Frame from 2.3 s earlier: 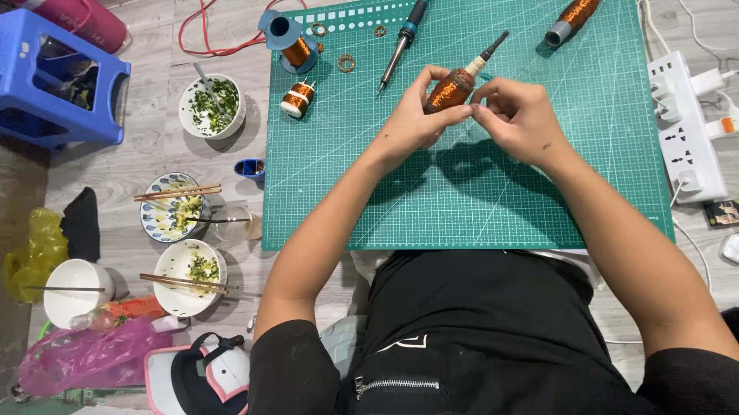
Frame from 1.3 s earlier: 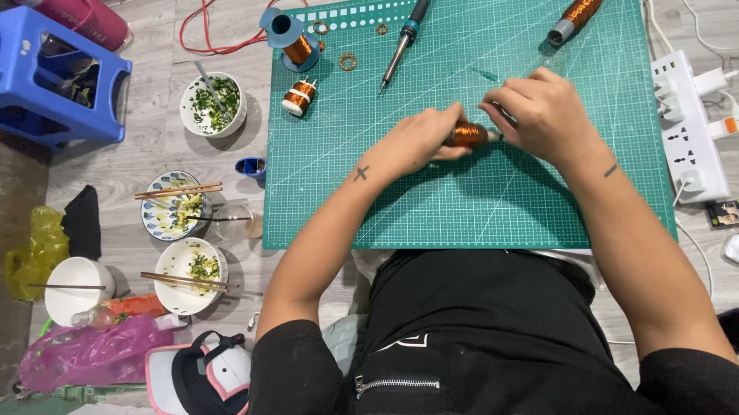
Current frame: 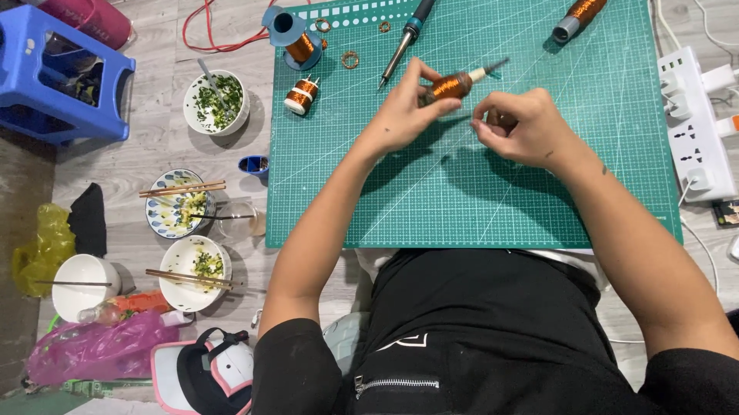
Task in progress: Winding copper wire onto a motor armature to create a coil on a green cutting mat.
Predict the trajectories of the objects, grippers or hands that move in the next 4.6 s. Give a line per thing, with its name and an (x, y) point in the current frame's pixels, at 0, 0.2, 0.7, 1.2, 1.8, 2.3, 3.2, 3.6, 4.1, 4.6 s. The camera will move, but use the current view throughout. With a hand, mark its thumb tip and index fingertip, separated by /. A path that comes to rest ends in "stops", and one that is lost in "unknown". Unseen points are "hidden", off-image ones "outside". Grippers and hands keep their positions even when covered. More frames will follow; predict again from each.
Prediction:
copper-wound armature with black shaft: (455, 86) (459, 100) (461, 130) (461, 105) (464, 151) (459, 116) (461, 87) (460, 88) (447, 82) (457, 90)
left hand: (456, 100)/(441, 79) (455, 116)/(447, 89) (457, 146)/(449, 122) (461, 124)/(452, 93) (457, 171)/(458, 136) (468, 135)/(459, 102) (474, 98)/(472, 78) (473, 99)/(470, 71) (461, 93)/(458, 68) (470, 100)/(470, 85)
right hand: (477, 123)/(479, 122) (475, 119)/(486, 126) (481, 115)/(479, 115) (477, 118)/(470, 109) (480, 114)/(479, 112) (475, 113)/(479, 110) (493, 98)/(495, 94) (488, 102)/(488, 96) (484, 112)/(481, 103) (477, 112)/(480, 103)

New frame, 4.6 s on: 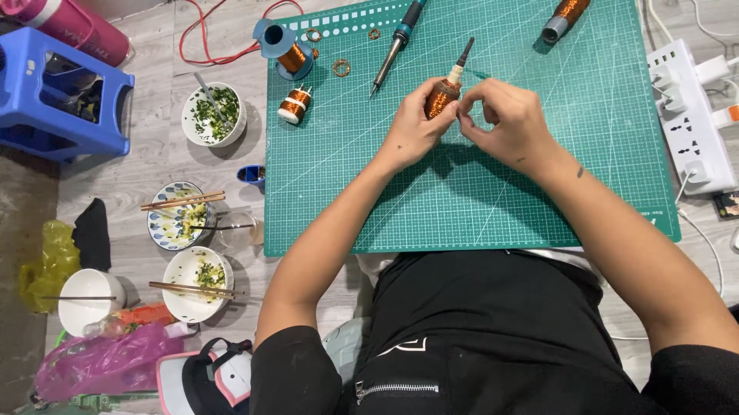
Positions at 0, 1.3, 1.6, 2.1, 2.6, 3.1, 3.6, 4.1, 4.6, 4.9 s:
copper-wound armature with black shaft: (445, 95) (432, 90) (434, 90) (437, 87) (447, 117) (459, 134) (438, 116) (442, 104) (436, 136) (431, 142)
left hand: (457, 104)/(457, 90) (444, 117)/(439, 73) (446, 113)/(432, 83) (448, 116)/(441, 82) (437, 126)/(434, 115) (436, 144)/(433, 125) (426, 133)/(423, 120) (423, 124)/(418, 117) (417, 147)/(416, 146) (410, 148)/(412, 145)
right hand: (466, 116)/(467, 107) (464, 106)/(466, 100) (465, 110)/(466, 102) (465, 112)/(465, 104) (469, 120)/(465, 113) (472, 113)/(473, 109) (456, 120)/(457, 120) (450, 121)/(455, 120) (449, 128)/(444, 118) (440, 132)/(444, 125)

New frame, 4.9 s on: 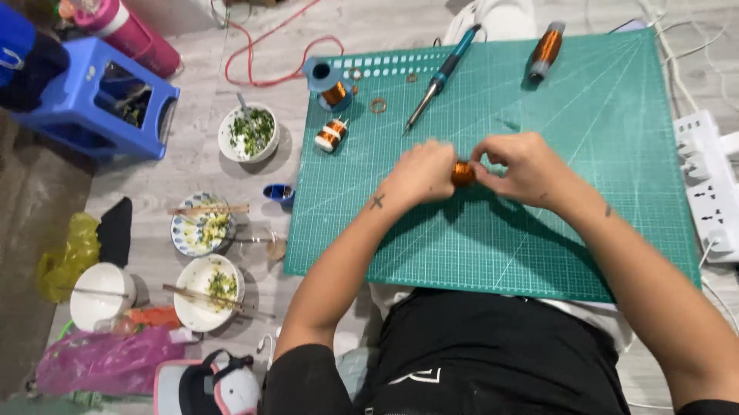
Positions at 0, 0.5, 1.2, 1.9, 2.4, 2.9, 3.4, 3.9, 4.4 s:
copper-wound armature with black shaft: (463, 174) (461, 133) (443, 150) (422, 188) (431, 186) (408, 213) (372, 204) (390, 177) (400, 183)
left hand: (442, 177)/(443, 175) (483, 147)/(454, 155) (461, 164)/(443, 150) (438, 204)/(422, 185) (444, 201)/(425, 179) (421, 224)/(406, 208) (385, 209)/(371, 198) (400, 184)/(384, 170) (415, 194)/(401, 176)
right hand: (474, 166)/(479, 160) (471, 162)/(481, 166) (536, 14)/(535, 28) (576, 69)/(566, 64) (650, 197)/(656, 192) (632, 385)/(652, 361) (598, 319)/(619, 297) (612, 330)/(631, 294) outside

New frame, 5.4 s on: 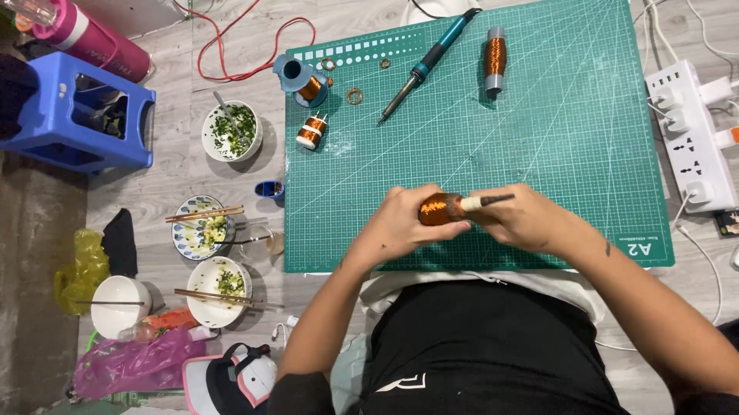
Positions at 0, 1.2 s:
copper-wound armature with black shaft: (445, 207) (427, 178)
teal soldering iron: (420, 71) (418, 36)
left hand: (465, 223)/(443, 215) (438, 187)/(432, 179)
right hand: (471, 212)/(471, 221) outside

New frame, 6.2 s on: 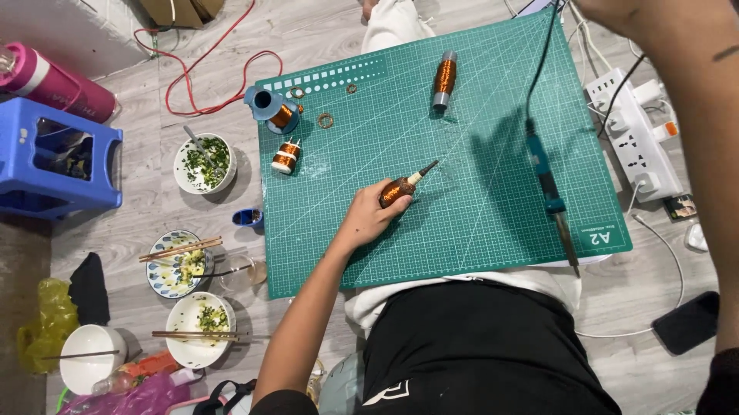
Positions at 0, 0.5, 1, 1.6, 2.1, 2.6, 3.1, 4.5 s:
teal soldering iron: hidden (543, 199) (531, 189) (520, 103) (530, 116) (530, 116) (526, 112) (504, 49)

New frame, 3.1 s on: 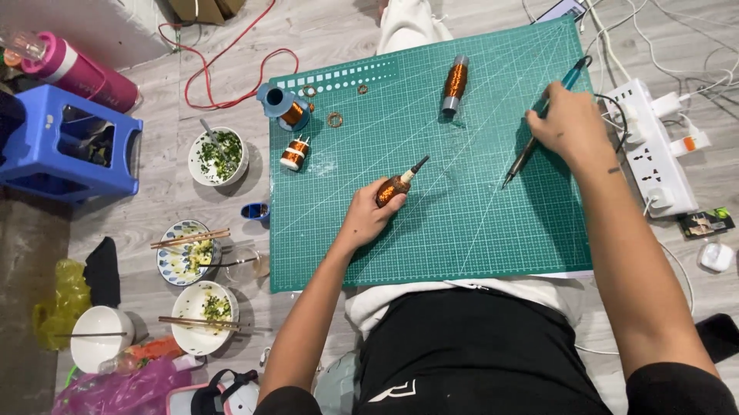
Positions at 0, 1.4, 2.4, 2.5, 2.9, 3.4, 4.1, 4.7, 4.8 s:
copper-wound armature with black shaft: (394, 189) (399, 188) (414, 154) (420, 169) (437, 179) (410, 146) (432, 167) (417, 168) (426, 188)
teal soldering iron: (539, 122) (519, 58) stops
left hand: (406, 193)/(400, 198) (412, 192)/(403, 196) (431, 164)/(419, 168) (437, 176)/(423, 179) (441, 194)/(421, 179) (429, 168)/(414, 157) (442, 187)/(420, 164) (432, 181)/(423, 171) (434, 198)/(431, 187)
right hand: (536, 112)/(555, 92) (459, 121)/(459, 110) (440, 157)/(436, 164) (443, 155)/(439, 160) (445, 145)/(437, 146) (439, 159)/(433, 159) (445, 158)/(444, 155) (439, 155)/(439, 153) (446, 151)/(442, 148)

